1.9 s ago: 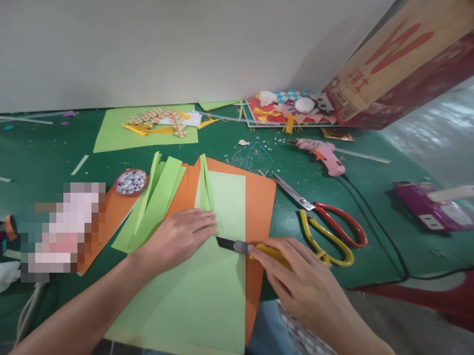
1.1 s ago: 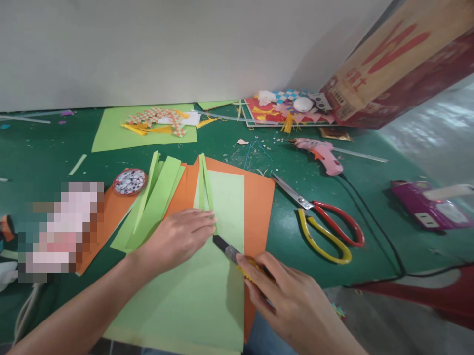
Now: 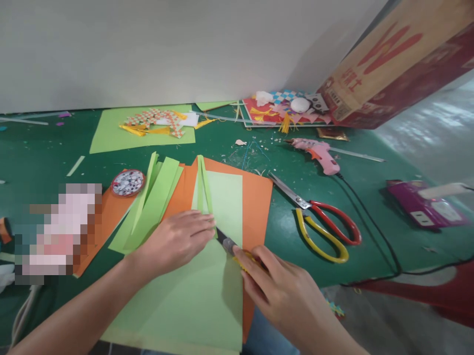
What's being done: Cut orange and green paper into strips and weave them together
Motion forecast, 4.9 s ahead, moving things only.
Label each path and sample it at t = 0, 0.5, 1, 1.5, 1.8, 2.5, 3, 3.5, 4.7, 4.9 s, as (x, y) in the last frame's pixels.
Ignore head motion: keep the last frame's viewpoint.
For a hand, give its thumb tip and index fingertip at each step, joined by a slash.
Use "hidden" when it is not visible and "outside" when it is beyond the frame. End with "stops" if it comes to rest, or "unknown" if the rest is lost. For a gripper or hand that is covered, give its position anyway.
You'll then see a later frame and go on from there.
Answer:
yellow utility knife: (247, 258) (248, 259) (246, 256) (245, 252) (247, 258) (246, 255) (245, 252) (246, 256) (241, 241) (241, 243)
narrow green paper strip: (207, 194) (208, 197) (208, 198) (206, 198) (208, 201) (208, 201) (208, 200) (209, 205) stops
left hand: (209, 235)/(217, 234) (217, 236)/(212, 223) (218, 237)/(211, 224) (218, 240)/(211, 224) (222, 249)/(214, 229) (221, 240)/(213, 226) (220, 239)/(214, 227) (221, 240)/(214, 233) (219, 242)/(212, 222) (220, 245)/(212, 224)
right hand: (250, 267)/(234, 248) (251, 269)/(234, 250) (249, 260)/(233, 243) (249, 258)/(233, 240) (252, 266)/(235, 247) (251, 262)/(234, 245) (247, 256)/(232, 239) (249, 262)/(232, 245) (246, 248)/(230, 232) (246, 251)/(231, 234)

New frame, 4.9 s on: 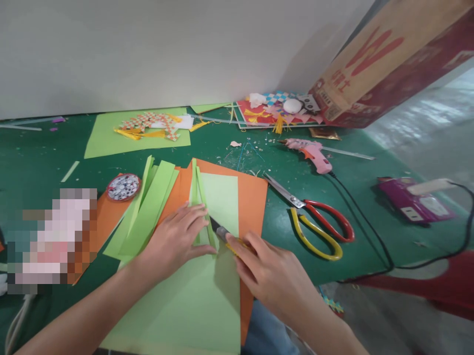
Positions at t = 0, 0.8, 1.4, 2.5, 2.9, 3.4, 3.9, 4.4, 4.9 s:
yellow utility knife: (237, 245) (236, 247) (232, 236) (231, 229) (234, 239) (233, 236) (230, 226) (230, 235) (230, 225)
narrow green paper strip: (205, 208) (206, 215) (207, 218) (208, 223) (211, 233) (211, 233) (210, 232) (212, 247) (212, 247)
narrow green paper strip: (195, 199) (197, 199) (197, 198) (197, 198) (198, 205) (198, 218) (199, 217) (197, 226) (198, 226)
left hand: (216, 248)/(209, 227) (217, 245)/(208, 215) (218, 245)/(209, 214) (217, 239)/(208, 207) (219, 243)/(213, 221) (218, 239)/(209, 208) stops
right hand: (242, 253)/(228, 236) (243, 253)/(227, 238) (239, 241)/(225, 229) (234, 235)/(223, 222) (239, 246)/(226, 232) (238, 242)/(224, 227) (234, 231)/(222, 218) (236, 241)/(223, 227) (232, 230)/(222, 217)

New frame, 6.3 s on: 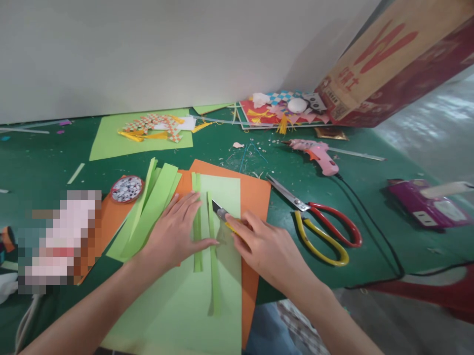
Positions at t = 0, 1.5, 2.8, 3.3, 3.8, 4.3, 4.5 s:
yellow utility knife: (234, 225) (234, 222) (252, 217) stops
narrow green paper strip: (213, 252) (214, 251) (206, 241) (194, 217) (192, 208) stops
narrow green paper strip: (197, 224) (187, 227) stops
wide green paper strip: (154, 207) (154, 207) (157, 197) (156, 209) (158, 208) (196, 212) (192, 215)
left hand: (218, 240)/(206, 201) (216, 232)/(212, 213) (155, 194)/(163, 189) (162, 199)/(156, 183) (164, 195)/(161, 194) (186, 221)/(182, 193) (182, 240)/(178, 221)
right hand: (239, 231)/(227, 217) (238, 228)/(226, 214) (207, 247)/(202, 224) (198, 215)/(189, 199) (205, 209)/(193, 207) (188, 221)/(202, 238) (188, 225)/(205, 241)

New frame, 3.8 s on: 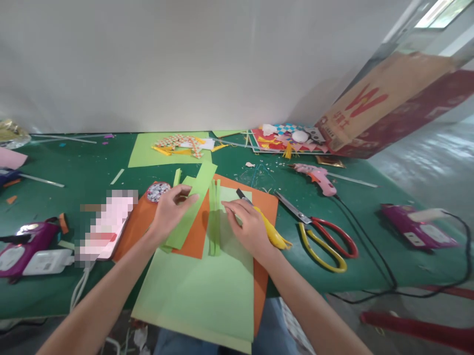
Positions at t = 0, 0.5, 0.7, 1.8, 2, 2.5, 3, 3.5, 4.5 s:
narrow green paper strip: (218, 219) (218, 219) (218, 219) (218, 219) (218, 219) (218, 219) (218, 219) (217, 208) (217, 213)
narrow green paper strip: (212, 219) (212, 219) (212, 219) (212, 219) (212, 219) (212, 219) (212, 219) (209, 205) (213, 213)
wide green paper strip: (191, 205) (224, 211) (221, 214) (226, 221) (257, 207) (238, 175) (193, 178) stops
left hand: (197, 195)/(193, 195) (216, 215)/(211, 195) (211, 230)/(206, 217) (214, 245)/(211, 235) (198, 233)/(200, 230) (218, 244)/(223, 234) (217, 242)/(221, 233) (214, 239)/(221, 236) (197, 247)/(200, 240)
right hand: (229, 209)/(218, 207) (217, 216)/(226, 231) (217, 218)/(229, 233) (222, 225)/(237, 240) (252, 204)/(261, 224) (239, 170)/(254, 187) (196, 175)/(202, 183) (214, 200)/(213, 205) (212, 244)/(206, 233)

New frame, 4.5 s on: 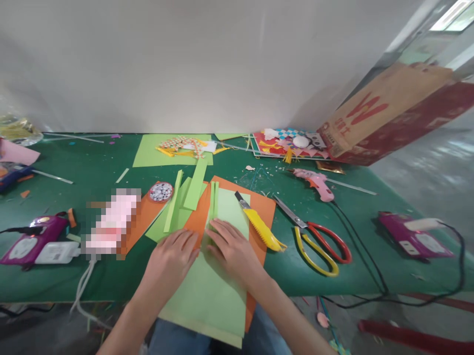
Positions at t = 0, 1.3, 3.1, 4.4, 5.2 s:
folded orange paper: (196, 219) (198, 220) (200, 236) (217, 217) (218, 217)
left hand: (195, 245)/(199, 238) (181, 240)/(196, 229) unknown
right hand: (209, 243)/(205, 231) (211, 242)/(206, 232) (212, 249)/(206, 251) (231, 220)/(226, 213) (230, 200)/(231, 186)

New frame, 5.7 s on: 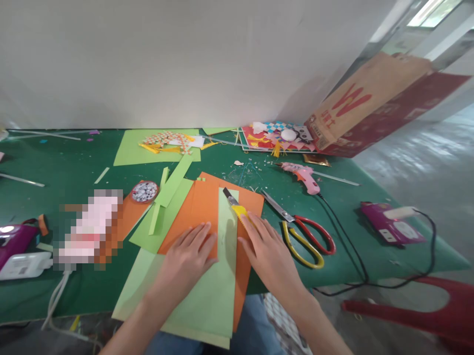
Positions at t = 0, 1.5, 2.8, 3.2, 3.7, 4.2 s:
yellow utility knife: (243, 215) (255, 239) (243, 268) (244, 268) (244, 259) (240, 243)
left hand: (215, 251)/(214, 235) (211, 242)/(211, 230) (205, 239)/(214, 232) stops
right hand: (243, 235)/(240, 217) (271, 254)/(249, 236) (253, 287)/(232, 262) (254, 287)/(235, 263) (253, 273)/(235, 252) (246, 256)/(232, 238)

